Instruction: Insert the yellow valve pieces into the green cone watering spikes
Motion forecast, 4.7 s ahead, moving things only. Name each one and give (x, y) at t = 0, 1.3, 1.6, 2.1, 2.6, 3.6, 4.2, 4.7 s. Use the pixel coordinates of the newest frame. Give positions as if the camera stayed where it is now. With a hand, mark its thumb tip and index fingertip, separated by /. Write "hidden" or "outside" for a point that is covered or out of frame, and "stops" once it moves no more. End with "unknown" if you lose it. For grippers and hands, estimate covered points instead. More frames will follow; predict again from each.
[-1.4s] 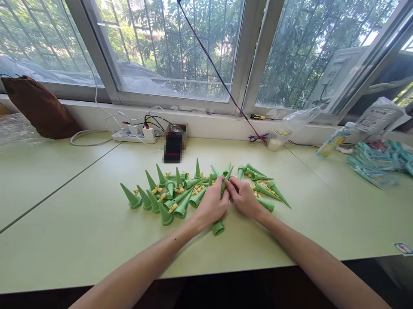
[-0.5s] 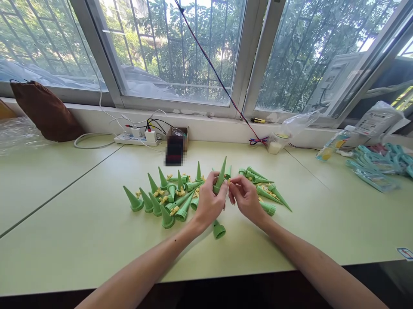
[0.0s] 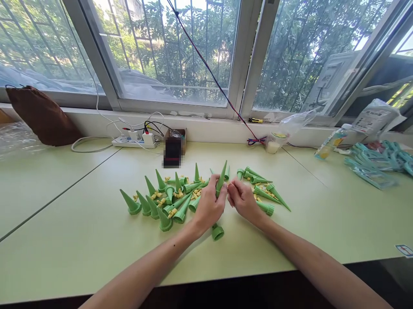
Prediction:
left hand: (228, 185)/(226, 183) (228, 183)/(226, 184) (227, 182)/(224, 179) (226, 183)/(225, 181) (227, 184)/(225, 182) (227, 185)/(226, 181) (234, 196)/(229, 184) (231, 195)/(228, 183)

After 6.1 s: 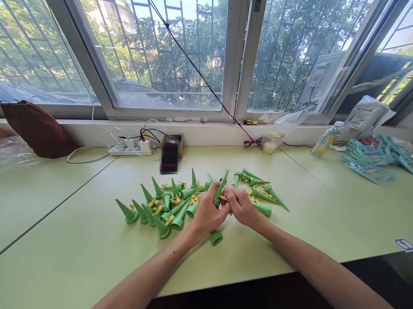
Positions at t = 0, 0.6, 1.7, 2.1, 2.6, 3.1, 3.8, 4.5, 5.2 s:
green cone watering spike: (220, 189) (219, 187) (220, 186) (219, 186) (219, 186) (221, 186) (225, 185) (229, 186) (233, 201)
left hand: (229, 199)/(225, 190) (227, 196)/(224, 187) (227, 198)/(224, 186) (225, 198)/(222, 185) (227, 198)/(224, 185) (229, 197)/(226, 184) (224, 191)/(229, 183) (224, 186)/(229, 187) (232, 191)/(229, 184)
right hand: (225, 189)/(228, 207) (223, 187)/(224, 201) (223, 189)/(225, 202) (222, 190)/(224, 201) (222, 189)/(227, 201) (223, 187)/(226, 199) (228, 182)/(233, 195) (232, 182)/(235, 196) (232, 184)/(237, 197)

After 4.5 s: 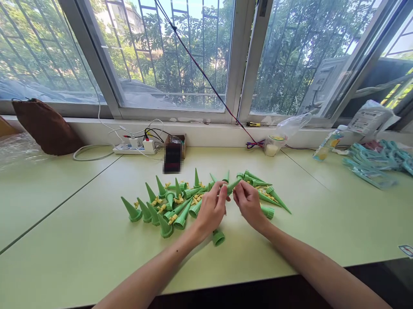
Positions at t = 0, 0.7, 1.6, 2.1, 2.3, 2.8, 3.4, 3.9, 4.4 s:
green cone watering spike: (232, 186) (235, 201) (231, 189) (228, 187) (225, 190) (230, 195) (231, 186) (234, 186) (229, 188)
left hand: (227, 187)/(232, 188) (235, 191)/(232, 184) (233, 193)/(230, 193) (229, 189)/(230, 200) (221, 183)/(228, 201) (229, 191)/(233, 187) (232, 192)/(232, 189) (230, 197)/(236, 187) (232, 194)/(231, 191)

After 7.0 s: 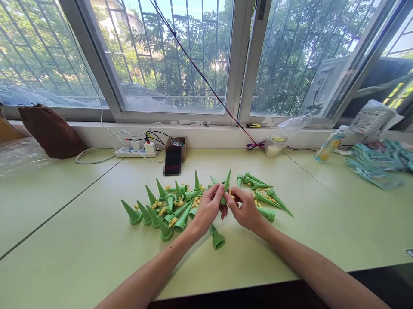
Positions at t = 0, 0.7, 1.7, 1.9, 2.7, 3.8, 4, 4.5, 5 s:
green cone watering spike: (226, 187) (227, 186) (230, 196) (228, 200) stops
small yellow valve piece: (231, 193) (230, 190) (238, 182) (237, 187) hidden hidden hidden hidden hidden
left hand: (228, 186)/(225, 197) (228, 189)/(229, 192) (232, 202)/(231, 199) (228, 204)/(230, 199) (229, 198)/(227, 190) (231, 198)/(228, 192) (231, 198)/(228, 192) (231, 201)/(229, 192) (229, 202)/(232, 198)
right hand: (227, 195)/(234, 204) (229, 191)/(236, 203) (240, 179)/(240, 192) (241, 179)/(239, 190) (237, 189)/(231, 185) (239, 190)/(234, 189) (238, 190)/(235, 190) (237, 187)/(232, 188) (233, 184)/(234, 189)

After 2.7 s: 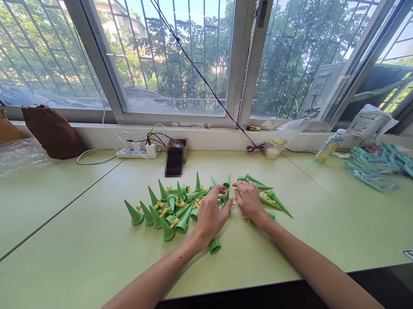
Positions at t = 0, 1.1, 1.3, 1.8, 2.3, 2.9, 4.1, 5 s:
left hand: (230, 199)/(228, 191) (232, 199)/(229, 193) (232, 199)/(229, 193) (232, 202)/(230, 194) (230, 203)/(232, 200) (229, 197)/(229, 196) (228, 196)/(228, 195) (229, 198)/(229, 199)
right hand: (238, 191)/(232, 187) (240, 191)/(235, 191) (239, 191)/(235, 192) (237, 188)/(233, 189) (234, 185)/(234, 191) (229, 189)/(228, 192) (229, 188)/(227, 195) (227, 191)/(227, 200)

